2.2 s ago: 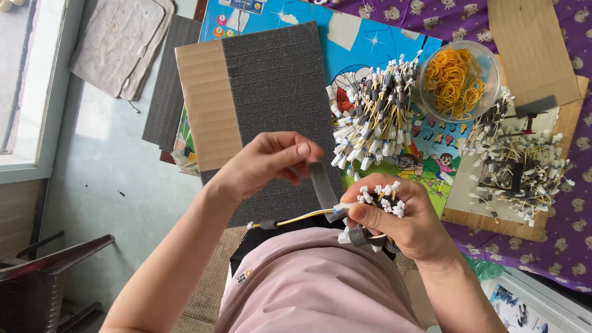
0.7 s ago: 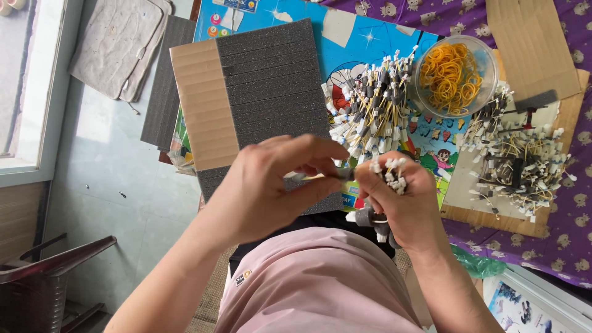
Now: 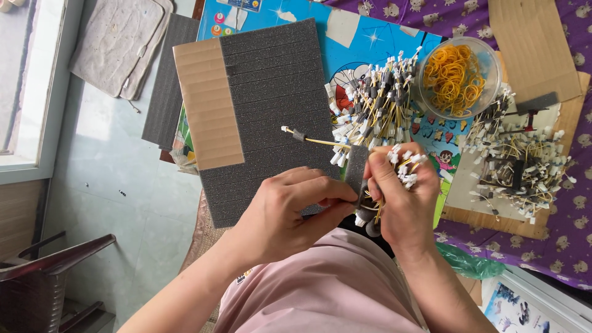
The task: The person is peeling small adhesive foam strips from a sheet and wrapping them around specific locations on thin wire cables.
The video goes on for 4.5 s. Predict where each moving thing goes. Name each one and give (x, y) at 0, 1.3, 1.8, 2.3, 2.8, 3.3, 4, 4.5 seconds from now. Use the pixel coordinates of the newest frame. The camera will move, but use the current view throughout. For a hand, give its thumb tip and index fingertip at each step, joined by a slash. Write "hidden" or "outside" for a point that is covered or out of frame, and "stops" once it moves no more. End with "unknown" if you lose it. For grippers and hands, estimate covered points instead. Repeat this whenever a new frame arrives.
bundle of foam-wrapped yellow cables: (390, 190) (378, 197) (375, 198) (379, 185) (346, 181) (345, 184) (307, 193) (363, 193)
gray foam strip: (356, 170) (345, 174) (337, 176) (348, 190) hidden hidden hidden hidden
gray foam strip: hidden hidden hidden hidden hidden hidden (172, 166) (183, 161)
yellow cable with white connectors: (322, 142) (296, 185) (283, 190) (309, 180) (329, 172) hidden hidden hidden
left hand: (347, 212)/(348, 198) (338, 193)/(339, 144) (340, 186)/(345, 170) (356, 209)/(332, 217) (343, 199)/(341, 194) (285, 182)/(287, 161) (118, 149)/(153, 153) (173, 146)/(158, 115)
right hand: (377, 155)/(382, 166) (370, 173)/(365, 171) (362, 173)/(359, 176) (369, 153)/(367, 152) (369, 194)/(364, 123) (328, 166)/(321, 159) (310, 194)/(294, 173) (353, 172)/(354, 176)

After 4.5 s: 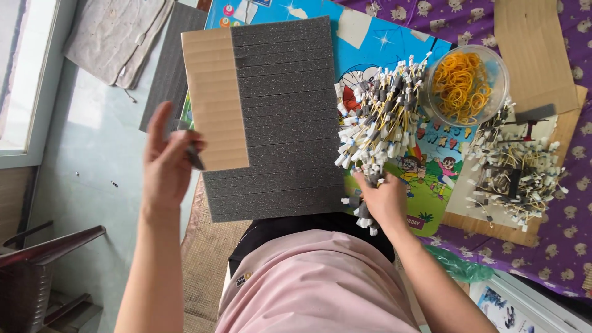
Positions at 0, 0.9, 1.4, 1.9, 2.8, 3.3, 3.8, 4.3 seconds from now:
bundle of foam-wrapped yellow cables: (368, 196) (395, 211) (403, 211) (401, 211) (397, 201) (397, 218) (396, 209) (403, 199)
gray foam strip: (192, 153) (345, 183) (361, 180) (358, 175) (348, 172) (340, 187) (354, 173) (364, 164)
yellow cable with white connectors: hidden hidden (347, 137) (347, 137) (330, 149) (307, 197) (334, 184) (331, 146)
left hand: (184, 137)/(170, 105) (341, 188)/(350, 155) (360, 187)/(364, 153) (360, 183)/(359, 149) (332, 188)/(316, 146) (329, 175)/(341, 169) (343, 175)/(348, 109) (339, 194)/(356, 177)
right hand: (359, 175)/(360, 178) (379, 188)/(368, 180) (386, 186)/(369, 176) (382, 185)/(367, 174) (385, 175)/(378, 166) (379, 194)/(368, 191) (369, 189)/(367, 194) (394, 167)/(388, 163)

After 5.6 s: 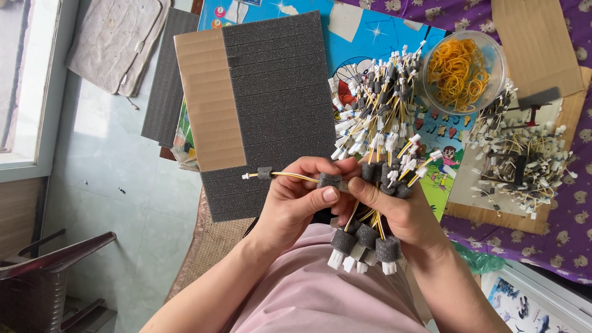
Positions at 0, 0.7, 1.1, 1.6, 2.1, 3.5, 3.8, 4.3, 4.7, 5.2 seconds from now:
bundle of foam-wrapped yellow cables: (379, 203) (367, 199) (331, 192) (323, 184) (360, 161) (373, 191) (370, 192) (365, 186) (378, 176) (373, 181)
gray foam strip: hidden hidden hidden (127, 168) (201, 138) (300, 157) (278, 137) (286, 132) (288, 133) (330, 148)
yellow cable with white connectors: hidden hidden hidden hidden hidden (328, 153) (319, 122) (312, 126) (316, 123) (331, 136)
left hand: (328, 192)/(333, 171) (345, 226)/(336, 221) (247, 189)/(240, 161) (56, 166)/(98, 165) (199, 126)/(175, 93) (307, 150)/(330, 131) (280, 123)/(298, 90) (277, 126)/(294, 86) (284, 150)/(273, 80) (328, 154)/(322, 148)
right hand: (357, 183)/(348, 170) (343, 183)/(337, 183) (315, 185)/(312, 182) (311, 174)/(322, 180) (357, 148)/(357, 139) (348, 183)/(329, 154) (348, 178)/(334, 162) (341, 162)/(330, 139) (367, 148)/(357, 145) (359, 157)/(354, 148)

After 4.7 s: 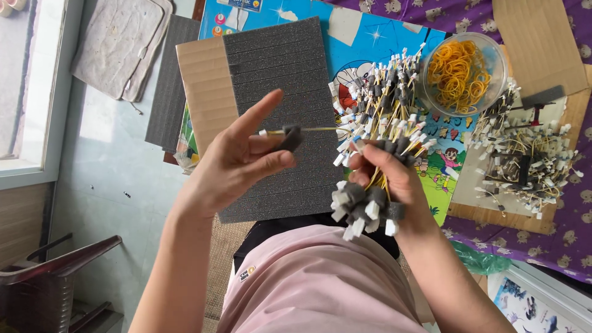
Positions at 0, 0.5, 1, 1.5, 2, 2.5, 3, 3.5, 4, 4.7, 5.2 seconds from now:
bundle of foam-wrapped yellow cables: (379, 180) (375, 185) (373, 190) (373, 191) (376, 204) (380, 205) (380, 185) (386, 183) (379, 188) (375, 192) (368, 192)
gray foam strip: (290, 140) (331, 154) (332, 154) (329, 157) (318, 168) (320, 173) (335, 164) (340, 153) (330, 156) (329, 170) hidden
yellow cable with white connectors: (316, 130) (332, 142) (342, 160) (318, 139) (295, 173) (311, 211) (317, 179) (324, 147) (304, 147) (290, 172) (269, 180)
left hand: (285, 157)/(274, 88) (329, 160)/(323, 154) (331, 161)/(324, 157) (335, 171)/(333, 150) (309, 157)/(326, 136) (302, 152)/(322, 130) (325, 183)/(330, 166) (321, 183)/(332, 167) (327, 196)/(341, 142) (330, 181)/(341, 153) (319, 175)/(317, 172)
right hand: (368, 152)/(358, 149) (361, 162)/(355, 152) (354, 168)/(350, 161) (355, 165)/(345, 154) (363, 178)/(346, 182) (355, 198)/(348, 197) (357, 161)/(355, 168) (371, 151)/(365, 152) (358, 169)/(348, 162) (354, 170)/(353, 157) (343, 176)/(337, 167)

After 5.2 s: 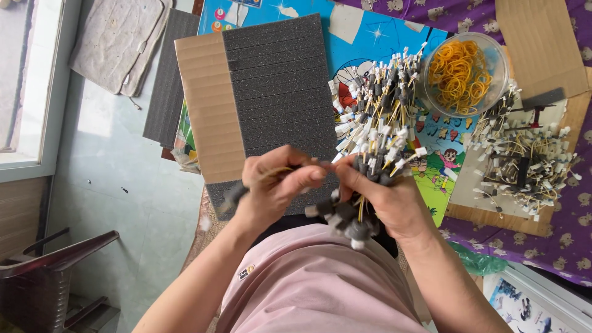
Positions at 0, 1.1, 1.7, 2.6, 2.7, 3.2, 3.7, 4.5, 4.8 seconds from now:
bundle of foam-wrapped yellow cables: (368, 190) (313, 190) (319, 186) (438, 152) (441, 170) (388, 194) (381, 209) stops
gray foam strip: hidden hidden (135, 161) (234, 174) (247, 170) (317, 183) (310, 178) (338, 174) (339, 175)
yellow cable with white connectors: hidden hidden hidden (413, 105) (411, 112) (338, 147) (321, 166) (320, 128) (316, 129)
left hand: (319, 172)/(317, 169) (248, 194)/(249, 179) (58, 163)/(102, 164) (239, 161)/(218, 115) (248, 159)/(244, 126) (316, 185)/(321, 177) (313, 176)/(318, 168) (337, 184)/(333, 184) (338, 184)/(334, 185)
right hand: (344, 173)/(337, 164) (316, 185)/(317, 185) (321, 179)/(320, 171) (420, 138)/(424, 139) (417, 151)/(417, 146) (371, 173)/(363, 161) (361, 181)/(348, 181) (357, 184)/(363, 174) (356, 186)/(365, 174)

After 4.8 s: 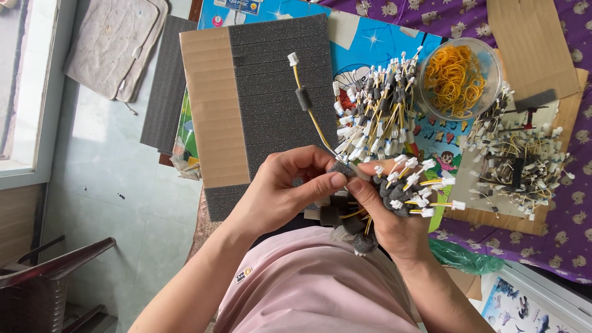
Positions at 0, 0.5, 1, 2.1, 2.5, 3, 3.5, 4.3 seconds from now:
bundle of foam-wrapped yellow cables: (381, 203) (372, 207) (370, 207) (381, 209) (378, 196) (377, 188) (377, 195) (379, 196)
gray foam strip: (340, 171) (339, 170) (333, 167) (320, 182) (326, 174) (338, 161) (336, 158) (334, 169)
yellow cable with white connectors: (316, 125) (310, 128) (311, 122) (288, 204) (292, 190) (317, 151) (308, 156) (280, 166)
left hand: (339, 180)/(334, 182) (337, 178)/(333, 183) (330, 172)/(330, 176) (297, 161)/(321, 140) (321, 187)/(330, 151) (320, 192)/(334, 174) (325, 197)/(331, 173) (335, 191)/(344, 149)
right hand: (357, 183)/(365, 171) (351, 184)/(363, 170) (347, 186)/(354, 173) (352, 196)/(350, 191) (348, 178)/(350, 177) (362, 157)/(361, 158) (364, 172)/(362, 163) (356, 180)/(354, 173)

